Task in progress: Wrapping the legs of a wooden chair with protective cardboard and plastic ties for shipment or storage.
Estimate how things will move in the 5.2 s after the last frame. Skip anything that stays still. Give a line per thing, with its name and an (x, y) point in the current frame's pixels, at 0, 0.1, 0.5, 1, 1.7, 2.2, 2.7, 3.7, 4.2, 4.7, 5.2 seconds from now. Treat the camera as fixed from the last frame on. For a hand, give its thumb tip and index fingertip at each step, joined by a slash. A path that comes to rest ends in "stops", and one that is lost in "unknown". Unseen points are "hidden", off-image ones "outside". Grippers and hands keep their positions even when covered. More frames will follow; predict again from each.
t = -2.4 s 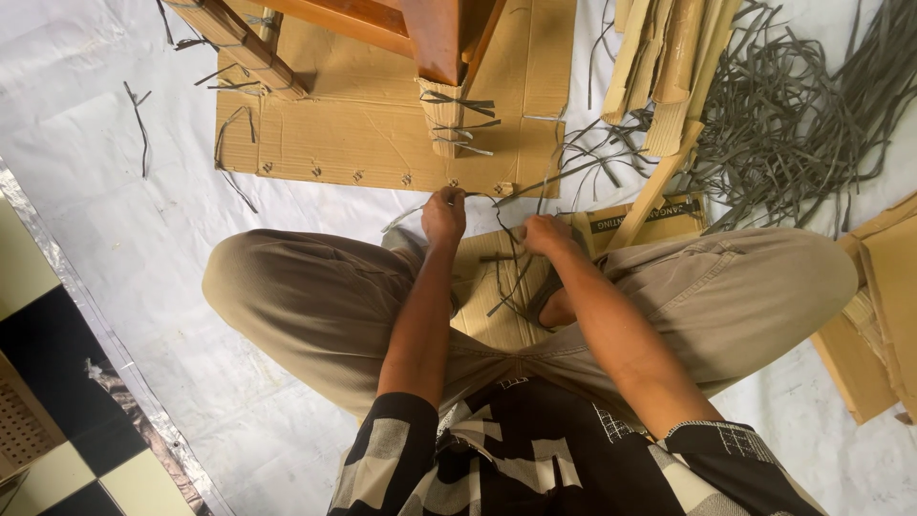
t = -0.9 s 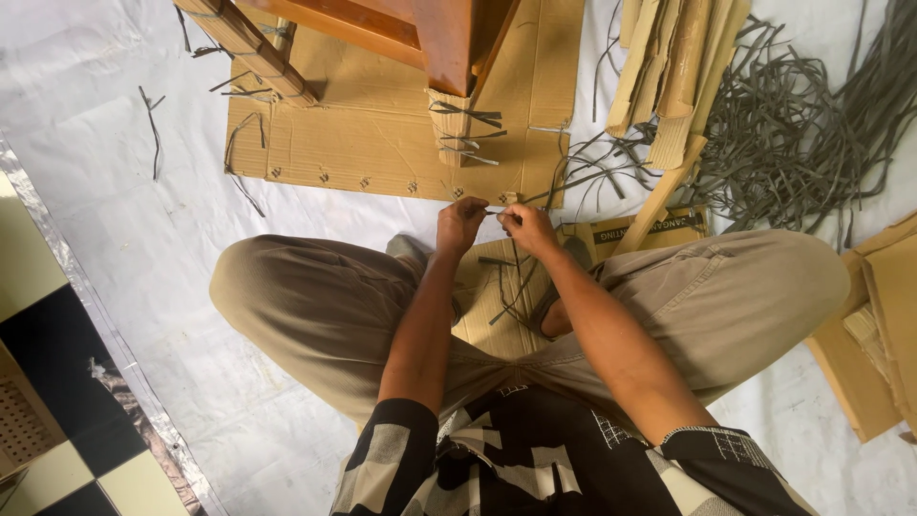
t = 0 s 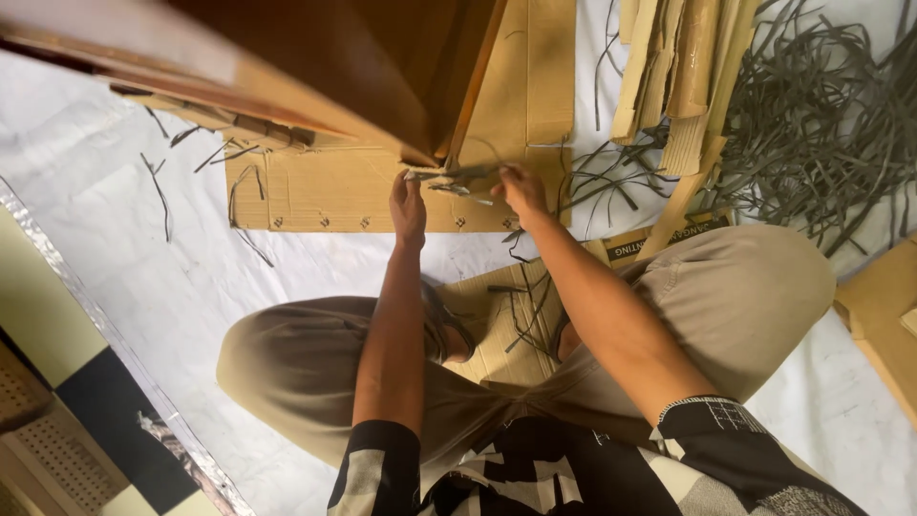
dark plastic tie: (456, 173) (458, 181) (447, 206) (459, 198) (454, 202) (460, 206) (463, 203) (460, 199) (464, 202) (465, 201) (458, 195)
left hand: (414, 175)/(419, 168) (419, 192)/(422, 178) (430, 199)/(430, 194) (424, 212)/(423, 210) (463, 213)/(463, 216) (472, 223)/(468, 221) (471, 226)/(470, 220) (457, 200)/(458, 193) (468, 214)/(467, 194) (452, 214)/(450, 215) (436, 207)/(438, 213)
right hand: (502, 168)/(498, 167) (495, 167)/(489, 161) (470, 178)/(461, 175) (489, 190)/(489, 202) (467, 234)/(470, 239) (464, 214)/(459, 207) (472, 205)/(463, 199) (470, 205)/(471, 207) (469, 210)/(465, 205) (482, 199)/(483, 197) (486, 190)/(487, 191)

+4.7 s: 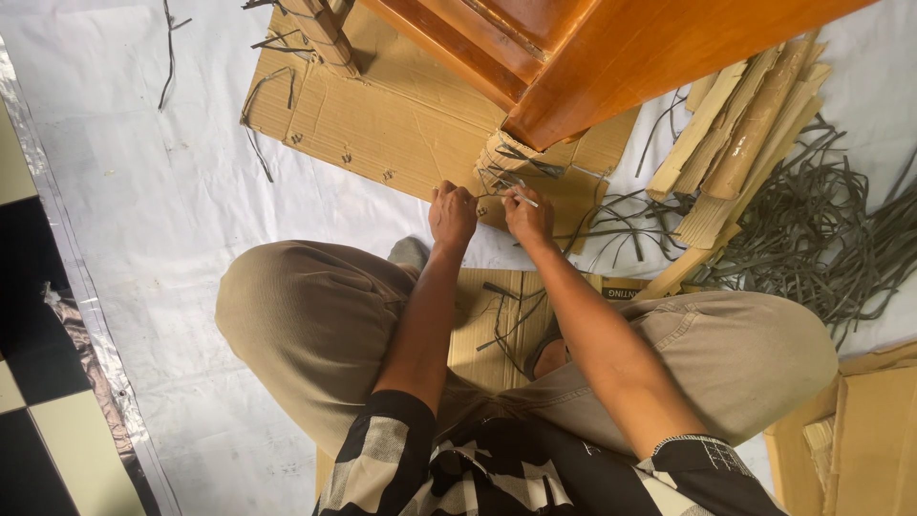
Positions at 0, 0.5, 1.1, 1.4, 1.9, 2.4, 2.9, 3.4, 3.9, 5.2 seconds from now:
left hand: (474, 201)/(470, 202) (461, 188)/(459, 194) (458, 180)/(457, 184) (466, 196)/(477, 193) (484, 199)/(485, 197) (485, 183)/(483, 183) (484, 182)/(484, 189) (481, 188)/(480, 181) (466, 173)/(467, 176) (486, 189)/(486, 195)
right hand: (507, 198)/(508, 196) (519, 192)/(518, 193) (515, 197)/(510, 193) (500, 207)/(497, 187) (490, 198)/(482, 188) (485, 189)/(487, 190) (491, 187)/(495, 184) (489, 189)/(484, 182) (499, 189)/(498, 187) (490, 215)/(499, 219)

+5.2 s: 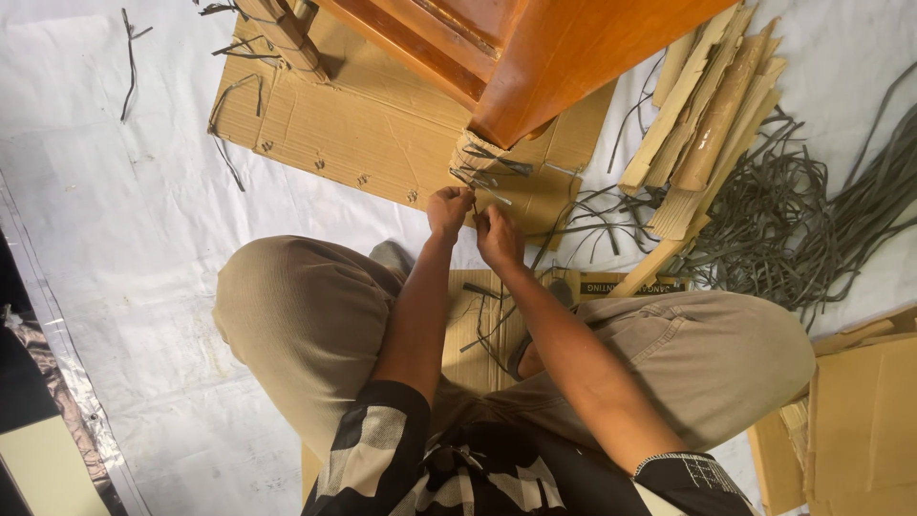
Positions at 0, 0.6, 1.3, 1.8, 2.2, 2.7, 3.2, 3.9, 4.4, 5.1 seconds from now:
wooden chair: (509, 54) (509, 54) (509, 54) (509, 54) (509, 54) (509, 54) (509, 54) (509, 54) (507, 1) (466, 6)
dark plastic tie: (474, 198) (475, 206) (482, 209) (487, 211) (487, 205) (497, 193) hidden hidden hidden hidden
left hand: (471, 192)/(471, 199) (470, 198)/(473, 199) (482, 221)/(482, 223) (485, 232)/(482, 229) (488, 240)/(486, 235) (515, 218)/(512, 216) (506, 166)/(490, 138) (645, 141)/(505, 66) (618, 115)/(478, 51) (454, 84)/outside
right hand: (476, 217)/(484, 221) (478, 229)/(486, 234) (490, 237)/(496, 241) (492, 249)/(500, 252) (499, 255)/(501, 257) (506, 253)/(509, 255) (574, 173)/(572, 169) outside outside outside/(579, 14)

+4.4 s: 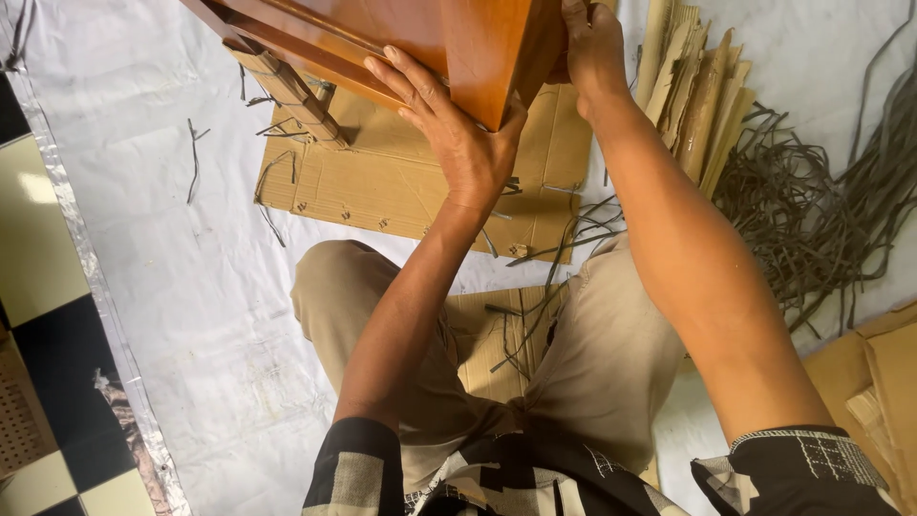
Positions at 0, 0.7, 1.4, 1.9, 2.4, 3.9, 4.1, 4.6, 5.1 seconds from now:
wooden chair: (437, 43) (411, 54) (392, 38) (390, 46) (391, 52) (434, 66) (435, 66) (425, 57) (389, 47)
left hand: (521, 95)/(396, 55) (407, 99)/(280, 30) (377, 102)/(284, 94) (373, 104)/(310, 99) (353, 101)/(324, 101) (297, 74)/(294, 70) (291, 77)/(286, 74) (375, 148)/(319, 151) (499, 287)/(499, 276)
right hand: outside/(559, 12) (494, 23)/(492, 43) outside outside outside (624, 69)/(609, 58) (617, 68)/(604, 55) (613, 85)/(594, 89) (565, 189)/(570, 189)

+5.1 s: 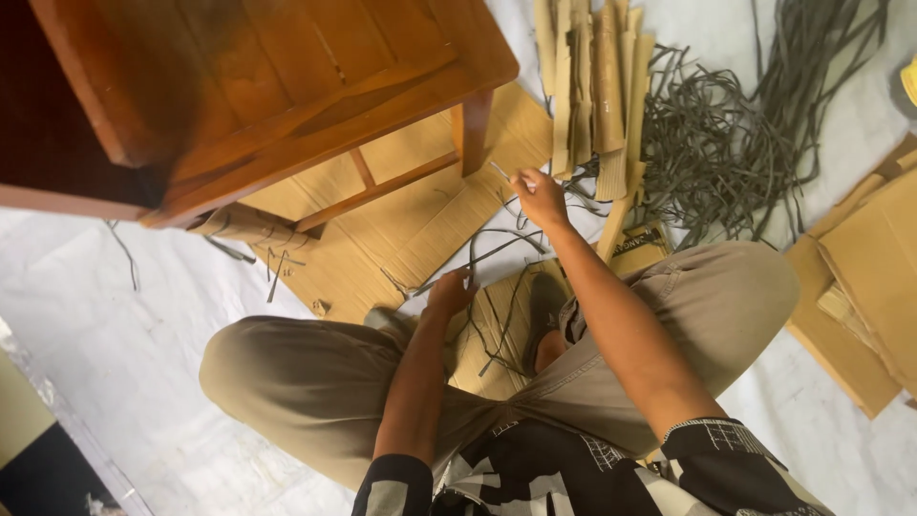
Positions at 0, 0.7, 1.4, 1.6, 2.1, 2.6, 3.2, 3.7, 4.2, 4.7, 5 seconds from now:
printed corrugated cardboard strip: (562, 89) (562, 89) (590, 83) (589, 89) (570, 130) (553, 134) (561, 123) (531, 137) (523, 171) stops
narrow folded cardboard strip: hidden hidden hidden hidden hidden hidden hidden hidden (456, 349) (465, 244) (461, 252)
left hand: (476, 286)/(473, 274) (478, 293)/(475, 283) (476, 295)/(474, 285) (479, 296)/(478, 286) (482, 291)/(481, 281) (505, 417)/(514, 406) (500, 415)/(502, 418) (485, 419)/(484, 420) (481, 281)/(483, 281) (469, 269)/(465, 251) (453, 257)/(451, 250)
right hand: (507, 176)/(514, 173) (561, 200)/(569, 193) (560, 174)/(561, 161) (557, 180)/(553, 161) (524, 214)/(523, 215) (523, 214)/(522, 199) (530, 207)/(535, 196) (520, 220)/(521, 196) (511, 233)/(505, 237) (474, 257)/(473, 246) (468, 260)/(465, 246)

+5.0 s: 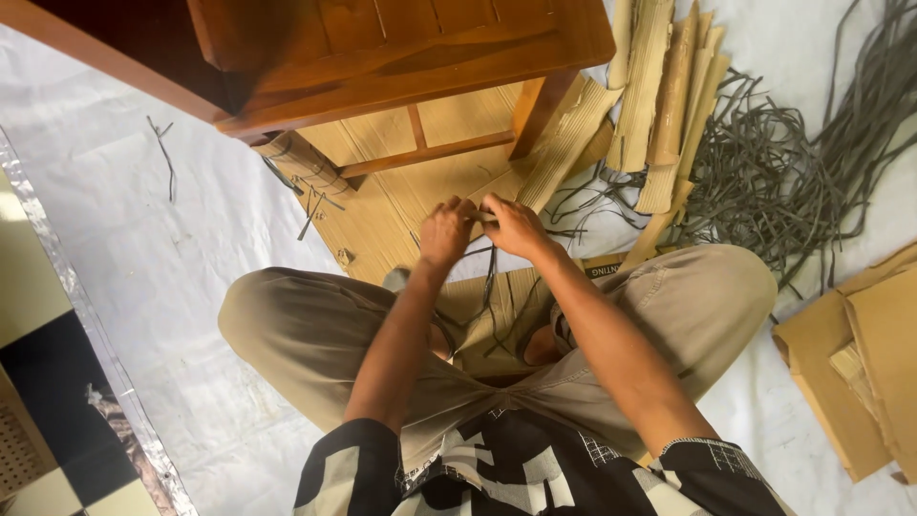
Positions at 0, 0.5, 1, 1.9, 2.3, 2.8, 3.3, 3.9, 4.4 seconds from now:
printed corrugated cardboard strip: (565, 143) (565, 143) (565, 143) (565, 143) (565, 143) (565, 143) (565, 143) (560, 165) (572, 181)
narrow folded cardboard strip: (481, 216) (443, 209) (425, 186) (417, 167) (415, 167) (422, 166) stops
left hand: (472, 220)/(472, 213) (384, 194)/(381, 185) (370, 187)/(367, 181) (379, 201)/(383, 165) (380, 198)/(380, 158) (408, 194)/(394, 168) (504, 270)/(506, 255) (520, 289)/(522, 277) (528, 286)/(532, 277)
right hand: (486, 225)/(486, 211) (478, 241)/(478, 213) (477, 230)/(472, 202) (476, 159)/(461, 146) (478, 168)/(466, 139) (522, 234)/(519, 210) (542, 268)/(538, 244) (521, 233)/(526, 217) (562, 239)/(574, 229)

